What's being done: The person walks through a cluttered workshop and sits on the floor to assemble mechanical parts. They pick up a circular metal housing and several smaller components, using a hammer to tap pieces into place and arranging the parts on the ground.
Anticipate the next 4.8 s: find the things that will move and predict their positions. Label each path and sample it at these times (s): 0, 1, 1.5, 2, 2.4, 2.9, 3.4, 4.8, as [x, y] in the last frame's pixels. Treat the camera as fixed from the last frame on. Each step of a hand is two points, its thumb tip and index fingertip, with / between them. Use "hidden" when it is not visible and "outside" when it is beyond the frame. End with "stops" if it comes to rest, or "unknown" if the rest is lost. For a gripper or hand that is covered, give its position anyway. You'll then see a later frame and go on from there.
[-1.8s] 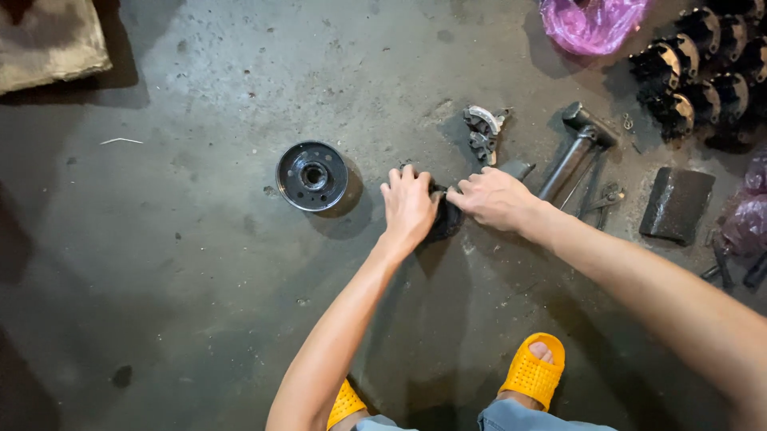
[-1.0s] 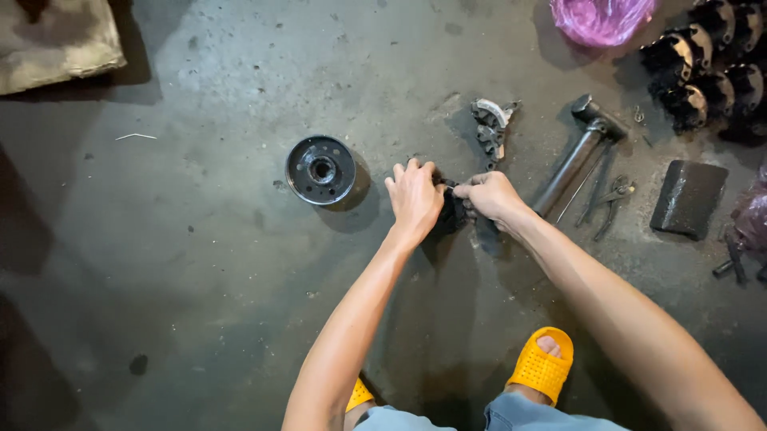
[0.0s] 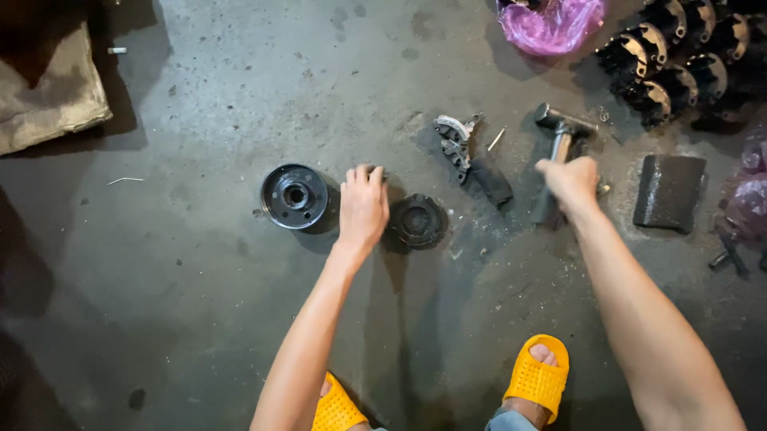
steel hammer: [558, 153] [437, 236] [507, 226] [497, 242] [492, 243] [443, 244] [555, 158] [558, 166]
flat metal retaining ring: [418, 219] [419, 206] [420, 199] [408, 186] [379, 179] stops
left hand: [386, 192]/[383, 176] [429, 250]/[403, 190] [411, 211]/[390, 212] [396, 201]/[395, 206] [415, 243]/[383, 195] [435, 251]/[400, 187] [386, 227]/[376, 206] [404, 252]/[399, 236]
right hand: [534, 170]/[556, 175] [446, 262]/[446, 230] [502, 251]/[511, 225] [493, 268]/[503, 242] [489, 266]/[498, 241] [450, 267]/[446, 235] [546, 183]/[562, 148] [427, 244]/[429, 225]

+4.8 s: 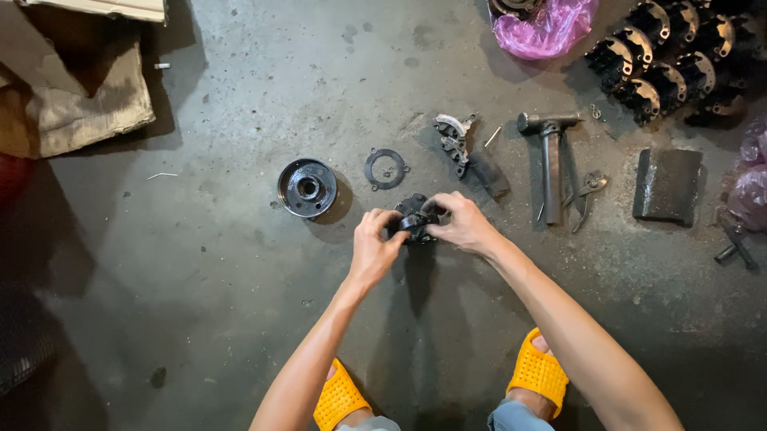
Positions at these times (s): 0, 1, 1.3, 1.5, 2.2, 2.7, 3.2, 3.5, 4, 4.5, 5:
dark worn clutch shoe: [393, 221] [390, 223] [393, 220] [376, 214] [363, 212] [358, 214] [358, 214] [358, 214] [358, 214] [362, 211] [372, 218]
dark worn clutch shoe: hidden [440, 219] [442, 217] [450, 208] [453, 217] [443, 225] [433, 236] [398, 224] [356, 131] [364, 143] [364, 143]
left hand: [407, 237]/[402, 220] [404, 222]/[396, 219] [412, 218]/[402, 211] [393, 220]/[380, 209] [384, 226]/[381, 214] [387, 226]/[385, 216] [418, 240]/[416, 227] [407, 226]/[398, 215] [351, 141]/[348, 138] [368, 226]/[361, 212] [378, 222]/[373, 214]
right hand: [429, 232]/[431, 215] [448, 225]/[449, 222] [431, 215]/[430, 216] [436, 195]/[439, 191] [440, 227]/[454, 227] [452, 226]/[449, 228] [445, 232]/[433, 232] [438, 231]/[432, 232] [464, 238]/[460, 238] [452, 239]/[449, 236] [462, 240]/[458, 238]

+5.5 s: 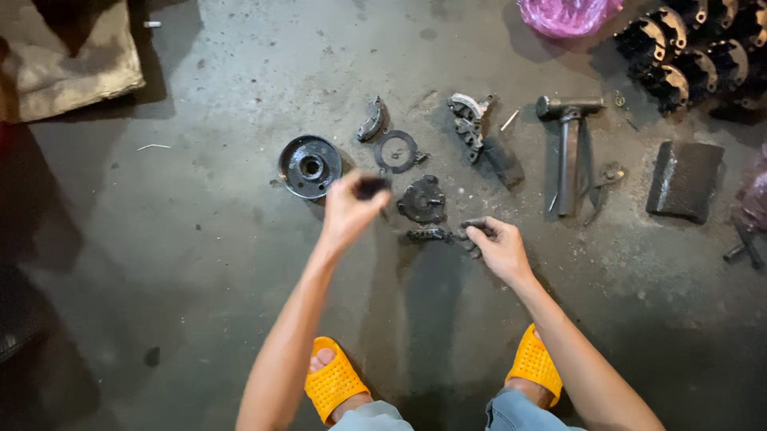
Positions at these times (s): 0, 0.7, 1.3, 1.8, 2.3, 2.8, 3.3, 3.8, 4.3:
dark worn clutch shoe: [372, 186] [351, 127] stops
dark worn clutch shoe: [428, 233] [431, 233] [439, 228] [451, 170] [385, 102] stops
clutch shoe with pale lining: [466, 103] [466, 103] [466, 103] [466, 103] [466, 103] [466, 103] [466, 103] [461, 101] [447, 208]
left hand: [390, 196]/[381, 181] [383, 181]/[382, 169] [426, 246]/[426, 229] [388, 228]/[387, 219] [392, 228]/[391, 218] [396, 219]/[396, 208] [405, 218]/[403, 204] [402, 198]/[392, 203] [432, 217]/[427, 224]
right hand: [470, 230]/[466, 227] [447, 232]/[450, 231] [456, 230]/[456, 221] [468, 166]/[472, 161] [442, 211]/[451, 208] [434, 208]/[435, 196] [429, 165]/[430, 153] [461, 120]/[474, 103] [443, 214]/[449, 192]

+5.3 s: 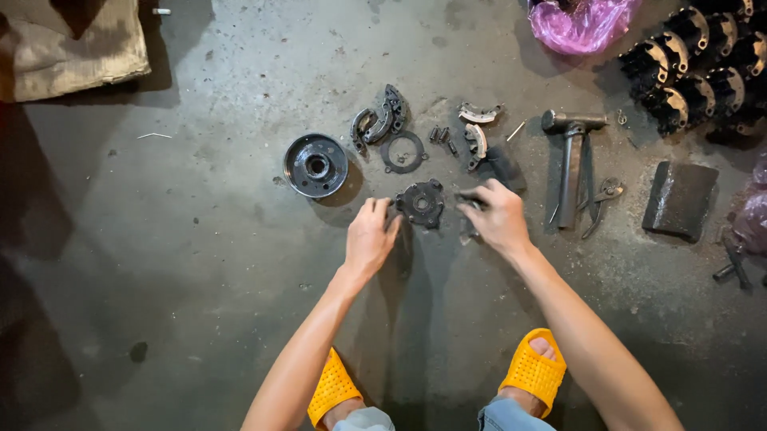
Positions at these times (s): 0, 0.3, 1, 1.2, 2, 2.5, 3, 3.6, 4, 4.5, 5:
dark worn clutch shoe: [360, 128] [360, 128] [360, 128] [360, 128] [360, 128] [360, 128] [364, 125] [364, 126] [359, 101] [395, 176] [408, 197]
clutch shoe with pale lining: [470, 204] [448, 194] [426, 225] stops
clutch shoe with pale lining: [476, 144] [476, 144] [473, 136] [471, 148] [431, 206] [442, 195] [450, 201] [450, 200] [448, 202] [445, 196] hidden
left hand: [399, 221]/[391, 203] [407, 208]/[401, 197] [405, 194]/[394, 186] [418, 201]/[413, 201] [409, 220]/[409, 223] [397, 209]/[394, 201] [362, 134]/[351, 126] [358, 133]/[350, 119] [370, 114]/[360, 101] [398, 189]/[396, 157] [413, 212]/[412, 181]
right hand: [459, 208]/[464, 200] [438, 194]/[447, 188] [467, 156]/[487, 142] [457, 167]/[475, 158] [426, 213]/[426, 205] [440, 201]/[441, 193] [445, 210]/[451, 206] [444, 212]/[454, 208] [442, 212]/[452, 206] [438, 186]/[432, 186] [439, 195]/[429, 200]

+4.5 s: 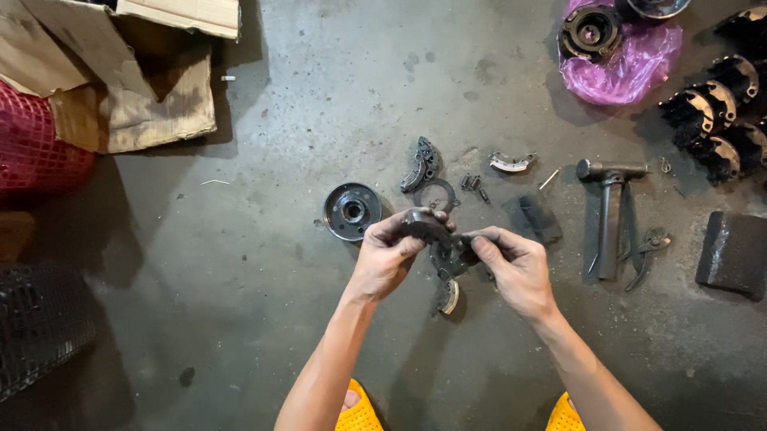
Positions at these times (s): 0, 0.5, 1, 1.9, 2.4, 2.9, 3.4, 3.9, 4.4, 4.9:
dark worn clutch shoe: [424, 230] [437, 250] [442, 264] [360, 137] stops
dark worn clutch shoe: [415, 175] [415, 175] [415, 175] [416, 173] [444, 207] [453, 223] [452, 226] [459, 232] [464, 232] [460, 241]
clutch shoe with pale lining: [473, 249] hidden hidden [471, 252] [493, 265] stops
left hand: [427, 242]/[426, 210] [441, 265]/[440, 235] [447, 270]/[451, 252] [416, 191]/[407, 178] [426, 201]/[433, 205] [424, 196]/[442, 220] [415, 196]/[441, 223] [460, 240]/[456, 219] [435, 235]/[452, 223] [437, 245]/[435, 248]
right hand: [467, 237]/[461, 237] [468, 246]/[458, 250] [471, 248]/[459, 252] [469, 234]/[463, 243] [479, 213]/[474, 200] [480, 231]/[480, 223] [477, 233]/[477, 226] [478, 226]/[476, 219] [469, 238]/[465, 234] [495, 226]/[480, 228]

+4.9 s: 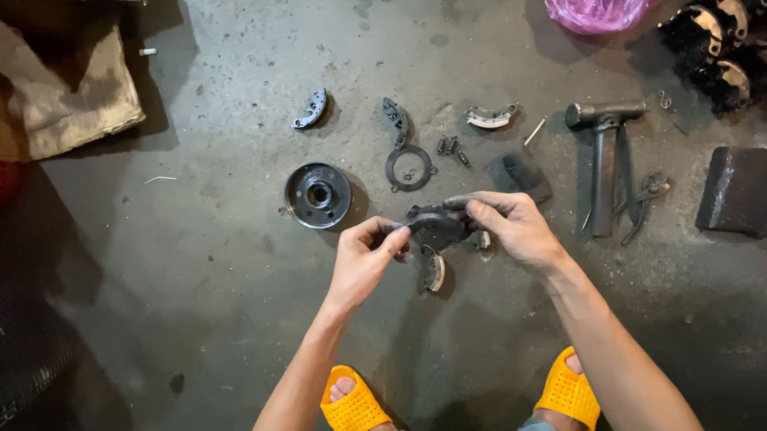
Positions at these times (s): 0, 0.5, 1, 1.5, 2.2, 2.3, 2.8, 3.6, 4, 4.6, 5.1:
dark worn clutch shoe: [434, 224] [429, 229] [340, 141] [349, 132] stops
dark worn clutch shoe: [397, 121] [397, 121] [397, 121] [394, 109] [410, 187] [413, 188] [413, 179] [403, 180] [369, 103] [341, 81] [341, 81]
clutch shoe with pale lining: [435, 271] [435, 271] [435, 271] [435, 271] [435, 271] [435, 271] [435, 271] [435, 271] [435, 271] [435, 271] [396, 249]
left hand: [408, 232]/[407, 235] [403, 240]/[404, 247] [332, 141]/[329, 140] [341, 155]/[340, 144] [382, 207]/[380, 193] [383, 208]/[383, 196] [386, 211]/[385, 204] [386, 199]/[381, 200] [368, 141]/[365, 140] [407, 233]/[402, 226] [390, 264]/[393, 249]
right hand: [471, 204]/[455, 206] [473, 199]/[453, 204] [443, 150]/[448, 151] [389, 126]/[409, 123] [425, 188]/[431, 169] [426, 190]/[432, 169] [428, 190]/[433, 172] [431, 178]/[434, 175] [480, 180]/[478, 177] [483, 222]/[491, 211] [485, 219]/[493, 206]

